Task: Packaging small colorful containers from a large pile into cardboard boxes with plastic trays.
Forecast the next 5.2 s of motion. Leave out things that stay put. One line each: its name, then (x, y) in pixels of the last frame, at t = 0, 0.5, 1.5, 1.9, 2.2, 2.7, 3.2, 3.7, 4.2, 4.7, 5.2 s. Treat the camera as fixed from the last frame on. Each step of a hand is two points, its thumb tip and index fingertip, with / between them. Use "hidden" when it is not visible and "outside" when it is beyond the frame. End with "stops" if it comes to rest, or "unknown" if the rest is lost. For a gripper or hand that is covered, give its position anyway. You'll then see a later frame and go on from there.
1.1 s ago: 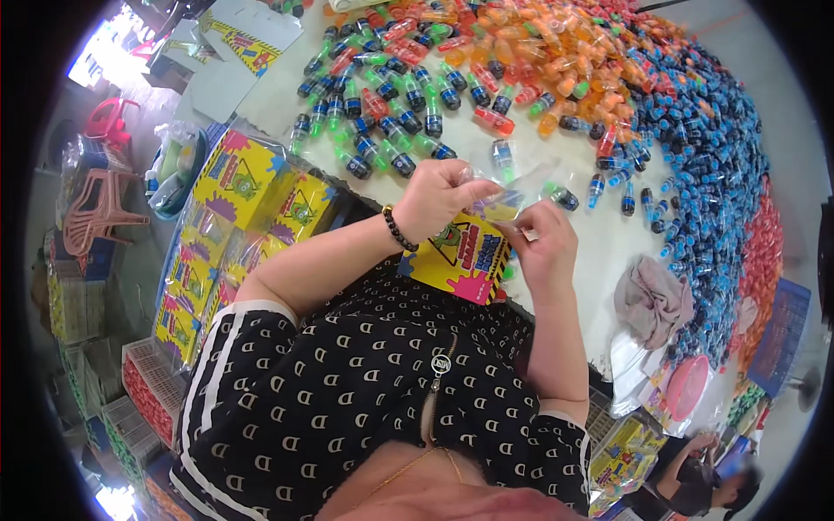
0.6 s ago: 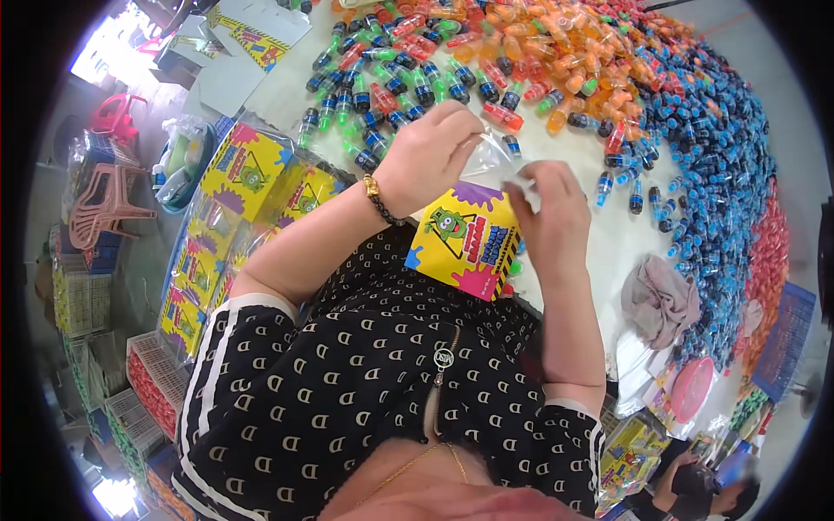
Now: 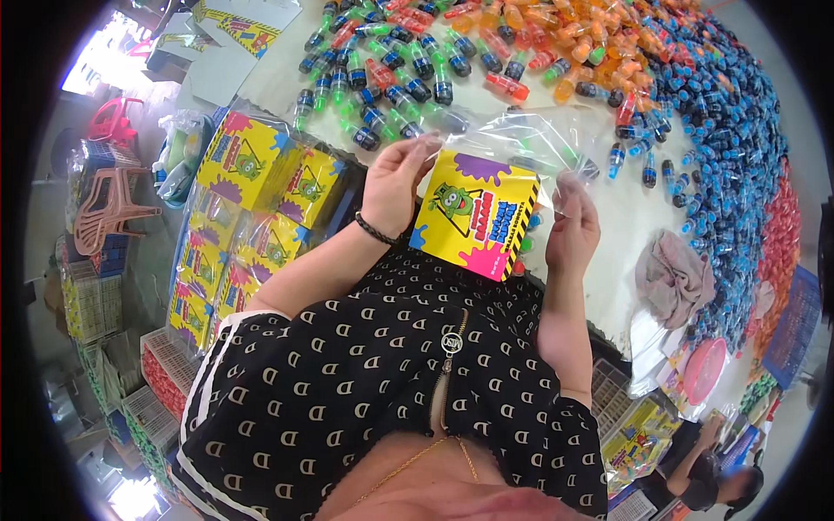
yellow candy box with small bottles: (476, 215) (471, 218) (462, 232) (466, 225) (466, 232) (469, 225) (468, 223) (465, 226) (455, 226) (456, 202) (457, 198)
clear plastic bag: (515, 150) (504, 158) (493, 170) (491, 174) (490, 186) (495, 183) (492, 186) (477, 193) (465, 216) (464, 207) (468, 205)
left hand: (416, 143)/(423, 141) (423, 164)/(422, 154) (407, 231)/(416, 220) (402, 235)/(412, 224) (400, 245)/(412, 231) (400, 243)/(413, 230) (399, 234)/(410, 222) (394, 255)/(405, 245) (377, 269)/(385, 260) (471, 235)/(500, 207) (479, 228)/(504, 197)
right hand: (575, 197)/(572, 180) (541, 213)/(543, 199) (523, 266)/(525, 258) (523, 271)/(526, 263) (522, 277)/(526, 269) (529, 279)/(532, 272) (533, 264)/(535, 261) (526, 298)/(526, 294) (512, 289)/(516, 280) (516, 269)/(521, 250) (530, 263)/(539, 239)

